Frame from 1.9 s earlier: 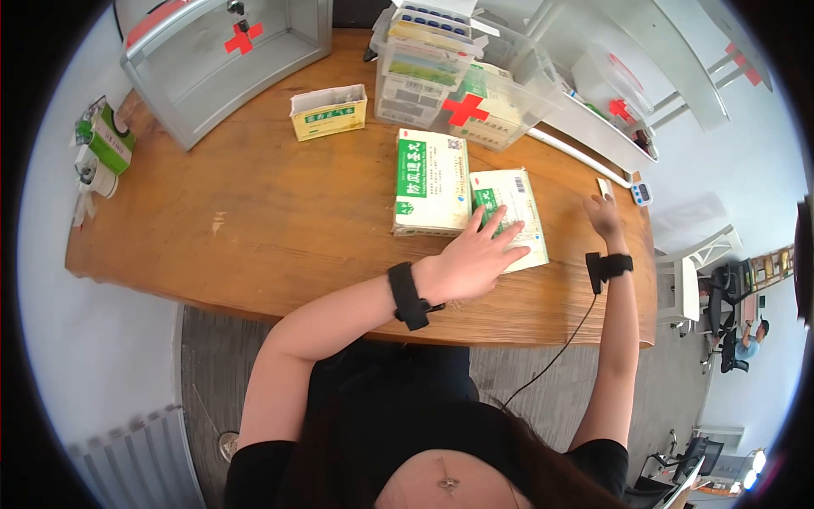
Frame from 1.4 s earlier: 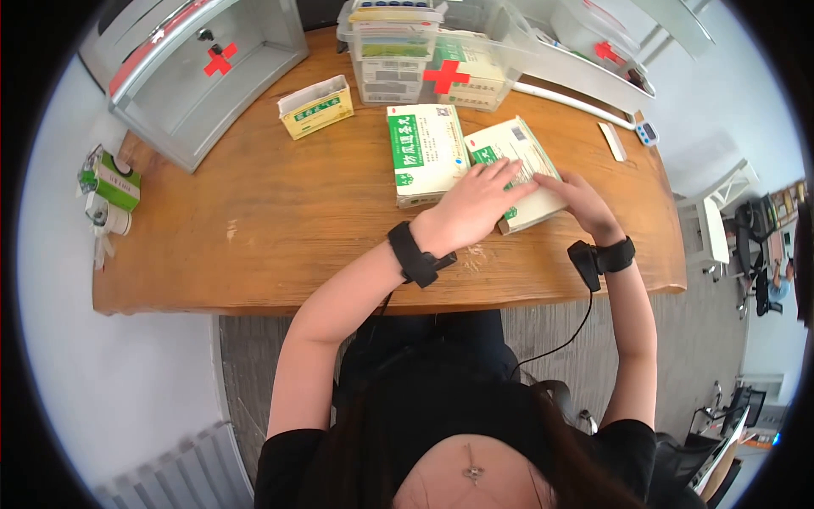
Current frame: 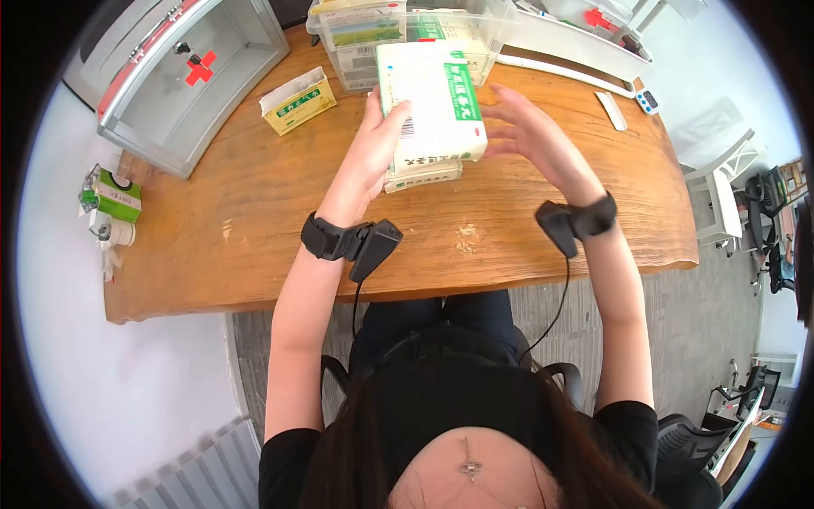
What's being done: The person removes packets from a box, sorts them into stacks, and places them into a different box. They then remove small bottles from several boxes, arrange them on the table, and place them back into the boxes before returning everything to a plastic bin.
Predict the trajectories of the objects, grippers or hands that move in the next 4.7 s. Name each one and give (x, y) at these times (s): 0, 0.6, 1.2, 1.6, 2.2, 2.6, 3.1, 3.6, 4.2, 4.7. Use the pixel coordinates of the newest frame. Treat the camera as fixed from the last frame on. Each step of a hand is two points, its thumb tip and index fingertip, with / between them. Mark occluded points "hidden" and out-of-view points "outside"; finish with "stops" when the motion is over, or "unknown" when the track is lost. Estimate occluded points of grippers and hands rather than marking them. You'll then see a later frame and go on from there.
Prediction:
green and white medicine box: (430, 104) (406, 109) (436, 107) (451, 131) (450, 117) (457, 128) (482, 106) (541, 49) outside outside
green and white medicine box: (424, 176) (424, 176) (431, 103) (440, 75) (438, 62) (448, 73) (453, 51) outside outside hidden
left hand: (414, 101)/(404, 87) (391, 112)/(399, 123) (431, 130)/(384, 80) (425, 157)/(395, 87) (422, 171)/(398, 101) (429, 176)/(405, 101) (446, 157)/(410, 72) (489, 93)/(440, 13) (482, 14)/outside (463, 68)/(462, 41)
right hand: (508, 94)/(488, 90) (429, 98)/(432, 111) (464, 112)/(476, 82) (456, 156)/(478, 74) (445, 165)/(438, 122) (452, 173)/(443, 124) (467, 158)/(460, 105) (538, 87)/(559, 9) outside outside

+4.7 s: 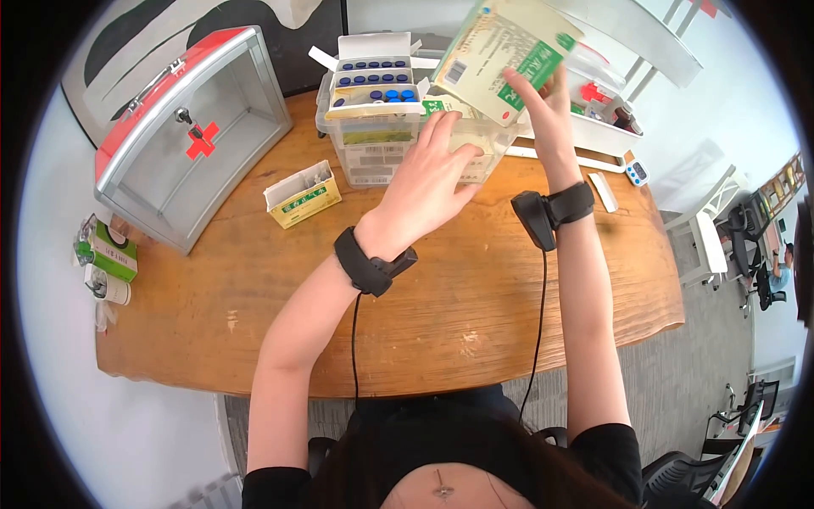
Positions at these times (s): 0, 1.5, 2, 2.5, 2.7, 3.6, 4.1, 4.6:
green and white medicine box: (506, 59) (481, 102) (473, 89) (473, 97) (490, 103) (478, 105) (503, 122) (503, 122)
green and white medicine box: hidden (464, 50) (450, 56) (438, 61) (444, 62) (479, 56) stops
clear plastic bin with red cross: (417, 127) (417, 127) (417, 127) (417, 127) (417, 127) (417, 127) (424, 129) (435, 156)
left hand: (474, 184)/(474, 153) (452, 104)/(456, 57) (458, 120)/(458, 88) (482, 173)/(484, 143) (480, 167)/(481, 129) (440, 154)/(445, 133) (321, 103)/(313, 92) (319, 138)/(317, 118)
right hand: (508, 75)/(539, 46) (481, 113)/(490, 63) (477, 98)/(478, 80) (480, 102)/(489, 83) (485, 112)/(495, 91) (499, 93)/(522, 69) (517, 115)/(520, 100) (536, 148)/(535, 130)

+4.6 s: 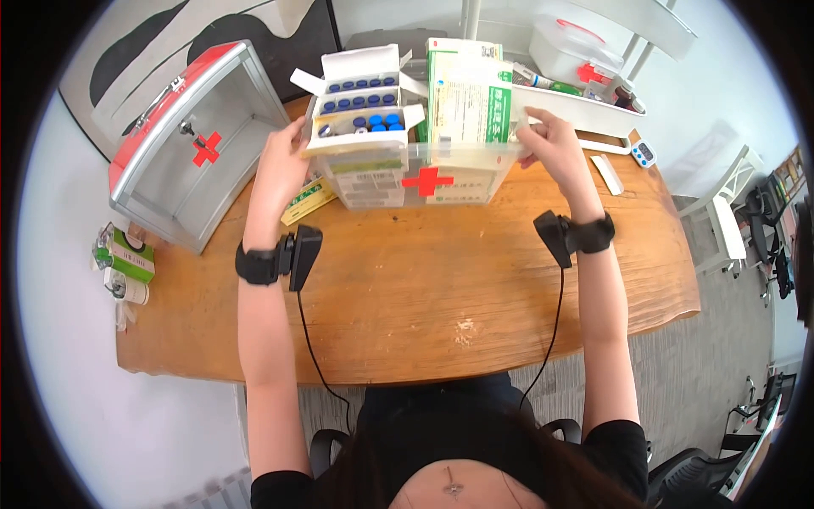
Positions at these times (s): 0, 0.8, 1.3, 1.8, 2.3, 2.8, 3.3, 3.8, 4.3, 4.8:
green and white medicine box: (471, 111) (474, 105) (484, 107) (480, 106) (467, 106) (410, 136) stops
open box of mixed blue-capped bottles: (361, 135) (361, 135) (361, 135) (361, 135) (361, 135) (361, 135) (363, 144) (365, 127) (399, 104) (409, 253)
left hand: (307, 139)/(306, 120) (476, 170)/(490, 140) (498, 185)/(508, 140) (495, 186)/(507, 142) (490, 180)/(495, 134) (319, 135)/(320, 110) (315, 134)/(299, 142) (309, 100)/(310, 109) (347, 151)/(330, 58) (384, 274)/(376, 208)
right hand: (519, 130)/(521, 113) (518, 59)/(503, 54) (520, 55)/(507, 43) (511, 53)/(496, 46) (520, 79)/(507, 67) (504, 92)/(491, 85) (405, 121)/(418, 130) (419, 98)/(416, 109) (476, 65)/(469, 65) (449, 229)/(448, 229)

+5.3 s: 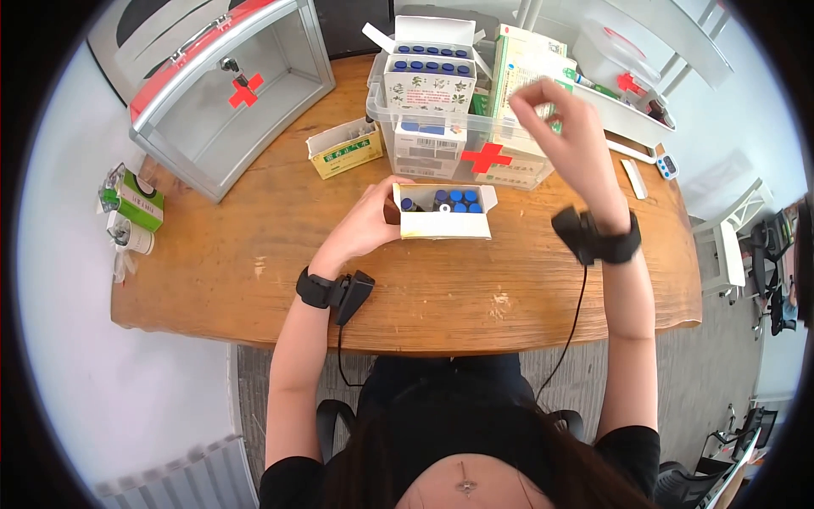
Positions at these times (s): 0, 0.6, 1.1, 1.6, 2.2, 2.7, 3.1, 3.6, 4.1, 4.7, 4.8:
open box of mixed blue-capped bottles: (443, 211) (432, 219) (400, 191) stops
white patterned box of purple-capped bottles: (430, 84) (428, 82) (425, 86) (452, 59) (486, 206) (481, 202) (475, 198) stops
green landscape-print box of purple-capped bottles: (432, 48) (432, 48) (432, 48) (432, 48) (432, 48) (432, 48) (432, 48) (429, 68) (430, 73) (472, 26) (509, 32)
left hand: (416, 229)/(413, 186) (413, 222)/(404, 200) (378, 202)/(371, 177) (386, 203)/(373, 176) (381, 203)/(371, 177) (375, 203)/(369, 178) (374, 202)/(364, 178) (374, 204)/(362, 179) (376, 205)/(366, 179) stops
right hand: (509, 110)/(511, 110) (464, 92)/(477, 83) (460, 92)/(475, 86) (502, 75)/(514, 68) (519, 215)/(531, 207) (515, 212)/(530, 200) (493, 70)/(480, 43) (465, 72)/(468, 60) (456, 67)/(463, 54) (514, 36)/(523, 30) (560, 47)/(568, 41)

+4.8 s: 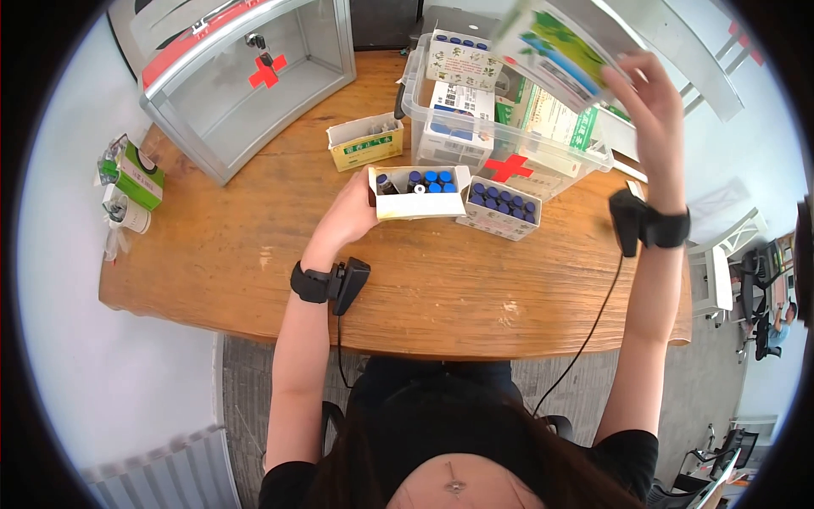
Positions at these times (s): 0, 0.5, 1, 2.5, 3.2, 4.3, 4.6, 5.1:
green landscape-print box of purple-capped bottles: (560, 53) (577, 196) (459, 260) (426, 238) (425, 238) (426, 234) (425, 234) (415, 230)
white patterned box of purple-capped bottles: (463, 60) (463, 60) (463, 60) (463, 60) (463, 60) (470, 80) (493, 63) (551, 246)
left hand: (399, 202)/(390, 173) (398, 200)/(388, 176) (396, 203)/(388, 176) (401, 262)/(402, 210) (400, 261)/(402, 214) (403, 261)/(399, 222) (401, 256)/(395, 222) (395, 251)/(385, 218)
right hand: (604, 77)/(611, 72) (609, 212)/(622, 211) (495, 270)/(504, 264) (510, 70)/(494, 36) (501, 70)/(501, 62) (490, 94)/(498, 63) (511, 80)/(524, 49) (574, 263)/(575, 225)

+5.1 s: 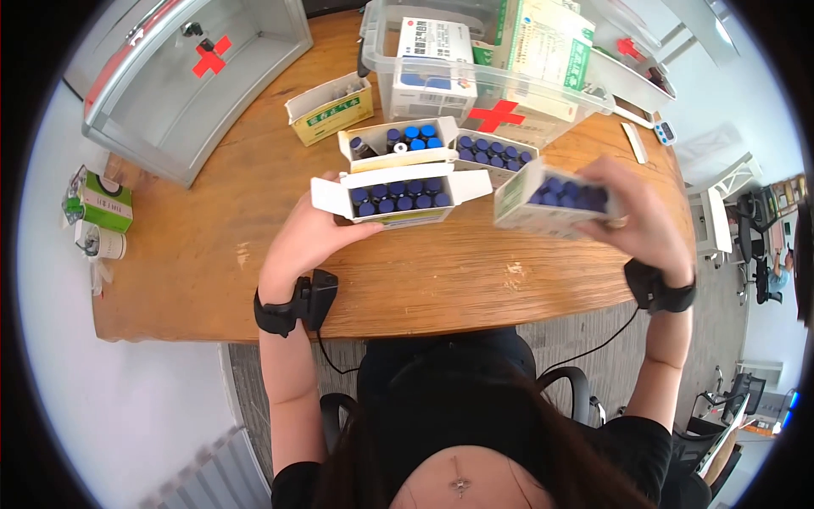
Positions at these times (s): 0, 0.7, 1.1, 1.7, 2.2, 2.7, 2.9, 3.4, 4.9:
white patterned box of purple-capped bottles: (560, 204) (528, 202) (533, 200) (519, 198) (519, 198) (519, 198) (520, 198) (525, 193) (532, 181)
left hand: (380, 226)/(363, 190) (379, 228)/(361, 186) (379, 224)/(362, 187) (383, 229)/(366, 181) (380, 225)/(370, 190) (378, 220)/(366, 194) (380, 218)/(368, 193) (377, 226)/(347, 169) (353, 198)/(338, 151)
right hand: (585, 220)/(583, 177) (548, 218)/(545, 183) (550, 216)/(554, 177) (547, 147)/(538, 146) (540, 143)/(531, 141) (572, 220)/(552, 191) (548, 227)/(547, 189) (548, 214)/(552, 181) (505, 229)/(499, 208)

